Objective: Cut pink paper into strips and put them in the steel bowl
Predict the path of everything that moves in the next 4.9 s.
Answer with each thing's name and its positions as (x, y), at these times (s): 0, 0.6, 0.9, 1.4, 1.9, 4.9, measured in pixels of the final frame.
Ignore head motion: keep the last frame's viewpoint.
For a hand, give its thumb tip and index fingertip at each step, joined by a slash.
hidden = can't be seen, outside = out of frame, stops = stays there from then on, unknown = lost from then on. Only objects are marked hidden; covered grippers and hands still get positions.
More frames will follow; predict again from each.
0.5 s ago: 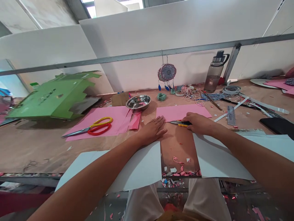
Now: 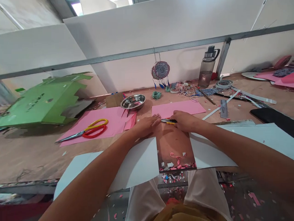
yellow and black utility knife: (170, 122) (162, 122) (162, 123) (168, 128) stops
narrow pink paper strip: hidden hidden hidden hidden (173, 117) (130, 120)
left hand: (159, 121)/(162, 118) (159, 117)/(158, 123) (158, 117)/(159, 121) (160, 117)/(161, 119) (164, 120)/(164, 113) unknown
right hand: (176, 124)/(171, 123) (171, 127)/(168, 124) (169, 127)/(166, 125) (177, 115)/(176, 113) (186, 117)/(184, 116) (140, 107)/(140, 106)

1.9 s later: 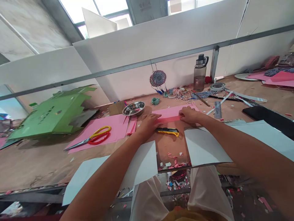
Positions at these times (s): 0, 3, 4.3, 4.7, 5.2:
narrow pink paper strip: (169, 120) (130, 125) stops
right hand: (182, 120)/(181, 119) (139, 112)/(140, 112) (173, 117)/(174, 119) (175, 119)/(175, 120) (183, 116)/(187, 117)

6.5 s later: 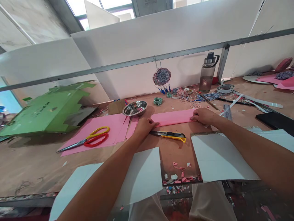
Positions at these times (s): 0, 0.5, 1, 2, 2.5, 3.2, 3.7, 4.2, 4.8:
left hand: (159, 125)/(154, 128) (159, 125)/(154, 128) (159, 125)/(154, 128) (157, 126)/(154, 127) (155, 127)/(152, 128) (154, 126)/(160, 118) (160, 129)/(170, 128) unknown
right hand: (191, 119)/(195, 121) (191, 119)/(195, 120) (191, 119)/(194, 120) (191, 119)/(195, 120) (191, 119)/(195, 121) (191, 119)/(194, 119) (194, 119)/(197, 119) (196, 120)/(198, 119) (200, 119)/(203, 119)

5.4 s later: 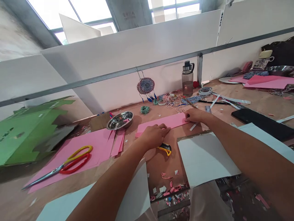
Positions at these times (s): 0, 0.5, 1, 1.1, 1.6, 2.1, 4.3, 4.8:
yellow and black utility knife: (165, 149) (165, 149) (165, 149) (165, 149) (165, 149) (165, 149) (162, 145) (164, 140)
left hand: (163, 136)/(171, 130) (162, 137)/(172, 133) (163, 137)/(173, 130) (163, 137)/(173, 130) (164, 138)/(173, 129) (163, 137)/(170, 133) (161, 137)/(165, 136) (162, 132)/(167, 134)
right hand: (186, 121)/(188, 121) (176, 118)/(176, 120) (179, 118)/(182, 119) (181, 119)/(186, 121) (184, 122)/(181, 119) (173, 128)/(172, 129) (163, 155)/(160, 136) (173, 140)/(168, 139)

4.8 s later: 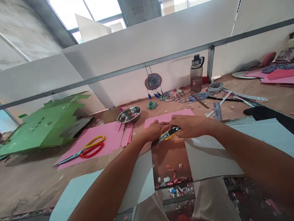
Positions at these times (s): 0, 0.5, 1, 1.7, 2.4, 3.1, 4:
yellow and black utility knife: (169, 133) (175, 108) (171, 116) (171, 116) (185, 101) (189, 111) (193, 117)
pink paper sheet: (169, 118) (167, 119) (166, 121) (167, 121) (167, 118) (158, 121) hidden
left hand: (167, 127)/(173, 129) (170, 133)/(172, 126) (170, 139)/(169, 126) (149, 144)/(152, 134) (169, 136)/(169, 125) (177, 130)/(174, 120) unknown
right hand: (178, 135)/(173, 134) (177, 115)/(178, 110) (174, 122)/(176, 117) (174, 121)/(176, 118) (184, 106)/(185, 102) (194, 112)/(193, 111) (198, 119)/(193, 118)

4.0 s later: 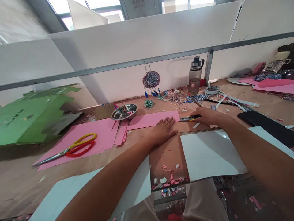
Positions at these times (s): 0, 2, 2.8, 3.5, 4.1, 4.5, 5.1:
yellow and black utility knife: (191, 118) (189, 120) (189, 120) (187, 121) (189, 120) (185, 121) (185, 121)
right hand: (195, 120)/(189, 119) (193, 125)/(189, 123) (194, 123)/(191, 123) (193, 124)/(189, 123) (195, 124)/(195, 124) (191, 125)/(189, 124) (192, 125)/(189, 123)

